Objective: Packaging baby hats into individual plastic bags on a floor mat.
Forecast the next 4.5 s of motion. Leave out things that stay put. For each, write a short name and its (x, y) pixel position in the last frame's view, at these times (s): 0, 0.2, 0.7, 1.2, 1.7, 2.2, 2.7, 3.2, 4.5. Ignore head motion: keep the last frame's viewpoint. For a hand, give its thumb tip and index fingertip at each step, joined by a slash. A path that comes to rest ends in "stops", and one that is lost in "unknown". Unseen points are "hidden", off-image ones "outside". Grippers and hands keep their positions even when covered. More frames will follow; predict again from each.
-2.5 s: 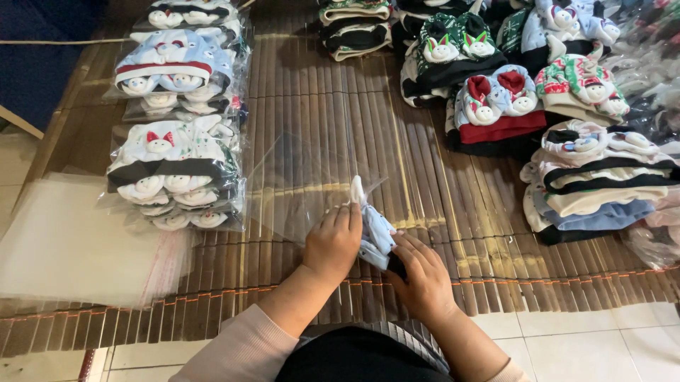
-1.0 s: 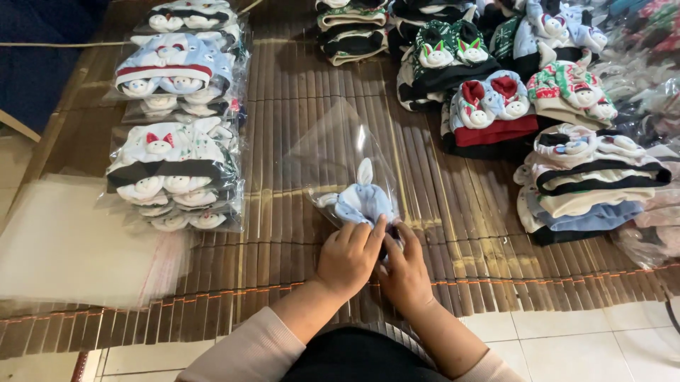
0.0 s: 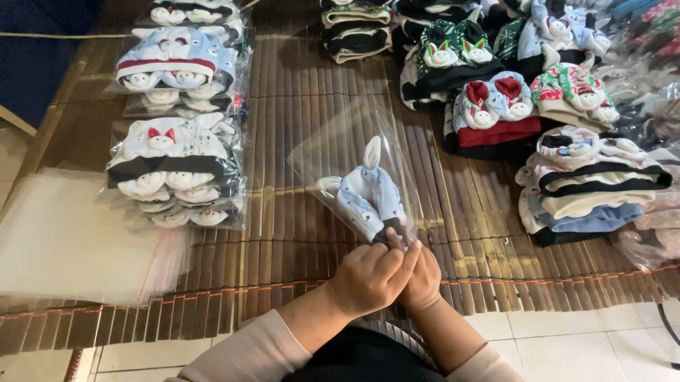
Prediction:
light blue baby hat set with black brim: (370, 197) (366, 205) (380, 202) (360, 212) (348, 192) (340, 194) (339, 195) (338, 188) (334, 187)
clear plastic bag: (354, 173) (353, 182) (362, 183) (344, 200) (345, 203) (339, 199) (340, 203) (339, 194) (334, 196)
left hand: (405, 250)/(417, 240) (395, 233)/(406, 227) (316, 218)/(308, 207) (333, 199)/(340, 199) (335, 202)/(357, 216) (313, 196)/(334, 201) (316, 207)/(303, 185) (294, 198)/(297, 190) (312, 249)/(295, 215)
right hand: (393, 246)/(394, 230) (390, 239)/(392, 231) (401, 237)/(413, 222) (373, 245)/(384, 221) (377, 247)/(366, 214) (395, 267)/(386, 240) (394, 264)/(388, 249) (416, 258)/(421, 238) (367, 241)/(383, 202)

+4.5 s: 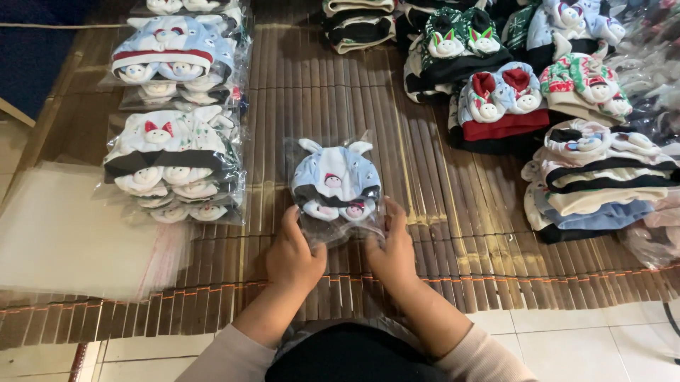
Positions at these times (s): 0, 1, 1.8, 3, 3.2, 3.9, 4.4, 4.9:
light blue baby hat set with black brim: (335, 181) (339, 183) (340, 175) (336, 189) (344, 185) (362, 178) (367, 186) (359, 187)
clear plastic bag: (335, 191) (339, 195) (340, 196) (336, 202) (344, 200) (362, 202) (363, 213) (359, 213)
left hand: (314, 244)/(296, 210) (345, 211)/(329, 172) (337, 189)/(335, 155) (292, 218)/(277, 195) (287, 193)/(275, 172) (312, 199)/(312, 184) (362, 185)/(360, 154) (358, 193)/(354, 161)
right hand: (368, 236)/(384, 197) (345, 217)/(350, 182) (341, 184)/(343, 158) (378, 231)/(389, 204) (401, 206)/(405, 180) (416, 219)/(417, 190) (378, 182)/(378, 159) (362, 189)/(366, 162)

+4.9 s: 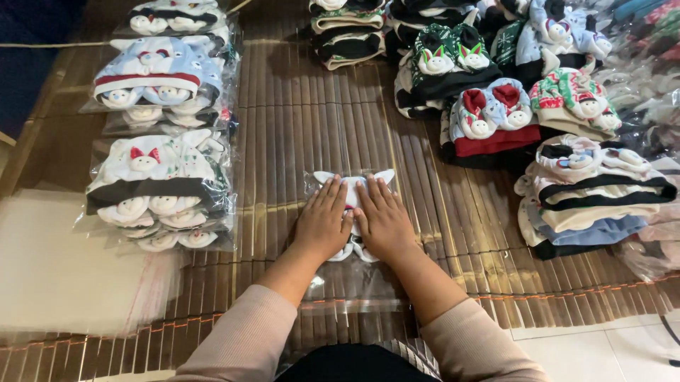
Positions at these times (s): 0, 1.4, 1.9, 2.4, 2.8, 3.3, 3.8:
light blue baby hat set with black brim: (352, 209) (351, 217) (351, 220) (352, 220) (355, 216) (357, 222) (355, 224)
clear plastic bag: (352, 236) (352, 239) (354, 242) (354, 239) (355, 222) stops
left hand: (350, 215)/(345, 182) (300, 249)/(293, 234) (307, 265)/(304, 258) (309, 268)/(295, 242) (302, 248)/(289, 221) (309, 267)/(313, 249) (301, 271)/(297, 250)
right hand: (355, 212)/(358, 183) (408, 258)/(407, 249) (408, 267)/(408, 265) (407, 268)/(406, 260) (419, 251)/(420, 239) (409, 273)/(411, 266) (410, 268)/(411, 267)

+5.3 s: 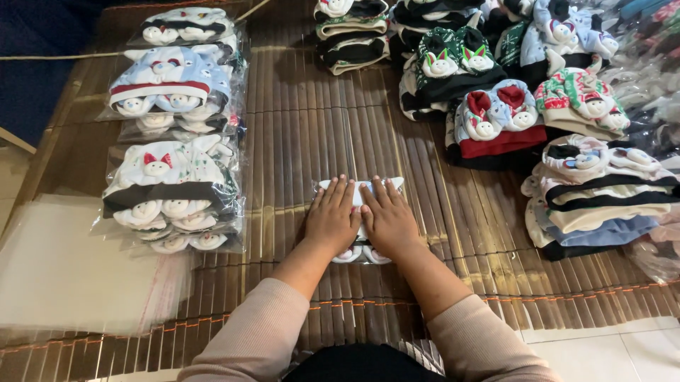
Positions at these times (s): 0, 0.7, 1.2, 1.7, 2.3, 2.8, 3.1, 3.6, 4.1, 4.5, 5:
light blue baby hat set with black brim: (360, 215) (357, 219) (349, 225) (345, 241) (192, 163) (178, 168) (163, 175) (176, 168) (161, 170) stops
clear plastic bag: (360, 219) (357, 221) (349, 228) (345, 243) (192, 166) (178, 171) (164, 177) (176, 170) (161, 173) stops
pale pink baby hat with black brim: (606, 179) (606, 179) (606, 179) (606, 179) (606, 179) (606, 179) (606, 179) (606, 179) (606, 179) (592, 179) (658, 133)
pale pink baby bootie: (575, 157) (575, 157) (575, 157) (575, 157) (575, 157) (575, 157) (575, 157) (575, 157) (575, 157) (575, 157) (484, 187)
left hand: (356, 212)/(351, 182) (353, 213)/(339, 182) (331, 210)/(320, 176) (313, 228)/(306, 232) (132, 165)/(125, 134) (161, 142)/(137, 116) (212, 164)/(184, 138) (216, 161)/(187, 137) (347, 271)/(352, 235) (343, 268)/(349, 248) (342, 266)/(349, 252)
right hand: (362, 208)/(362, 184) (362, 215)/(366, 186) (360, 238)/(365, 191) (344, 290)/(335, 254) (399, 285)/(402, 243) (404, 279)/(410, 239) (404, 280)/(411, 242) (434, 272)/(435, 237) (616, 217)/(623, 155) (600, 188)/(582, 146) outside

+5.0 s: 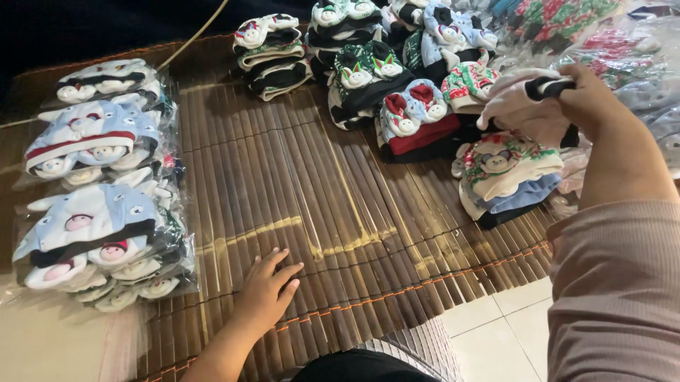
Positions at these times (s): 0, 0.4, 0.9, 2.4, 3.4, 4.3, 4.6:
pale pink baby hat with black brim: (526, 106) (522, 79) (310, 252) (314, 268) (306, 253) (314, 244) (296, 257)
pale pink baby bootie: (412, 178) (359, 210) (291, 250) (234, 260) (234, 260) (228, 236) (299, 214)
pale pink baby bootie: hidden hidden (325, 237) (381, 224) (340, 270) (328, 286) (324, 294)
left hand: (296, 282)/(300, 266) (296, 279)/(300, 263) (289, 254)/(266, 228) (304, 289)/(309, 267) (320, 263)/(320, 245) (293, 294)/(295, 272) (283, 270)/(282, 263)
right hand: (565, 97)/(558, 73) (565, 49)/(549, 42) (316, 284)/(294, 264) (404, 231)/(398, 207) (338, 292)/(327, 269) (238, 245)/(230, 229) (339, 202)/(311, 198)

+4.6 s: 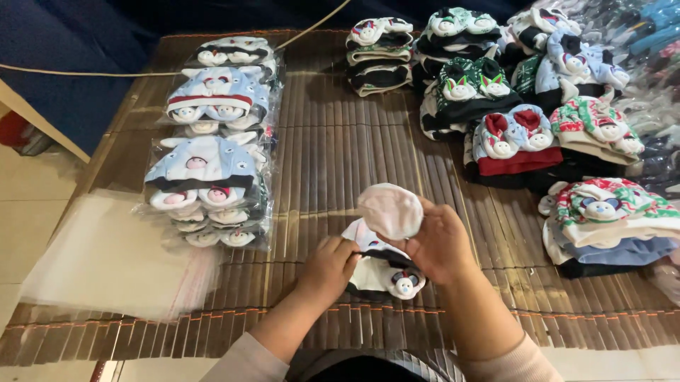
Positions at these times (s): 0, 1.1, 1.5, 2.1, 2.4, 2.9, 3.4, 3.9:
pale pink baby bootie: (390, 210) (348, 288) (359, 300) stops
left hand: (356, 258)/(356, 252) (331, 278)/(344, 259) (336, 273)/(344, 274) (367, 245)/(368, 222) (369, 256)/(369, 221) (361, 237)/(356, 235) (355, 221)/(357, 201) (348, 215)/(348, 208)
right hand: (431, 208)/(402, 198) (354, 310)/(348, 279) (411, 280)/(402, 269) (379, 259)/(376, 230) (370, 267)/(371, 235) (371, 286)/(360, 258) (370, 287)/(359, 261) (395, 252)/(388, 230)

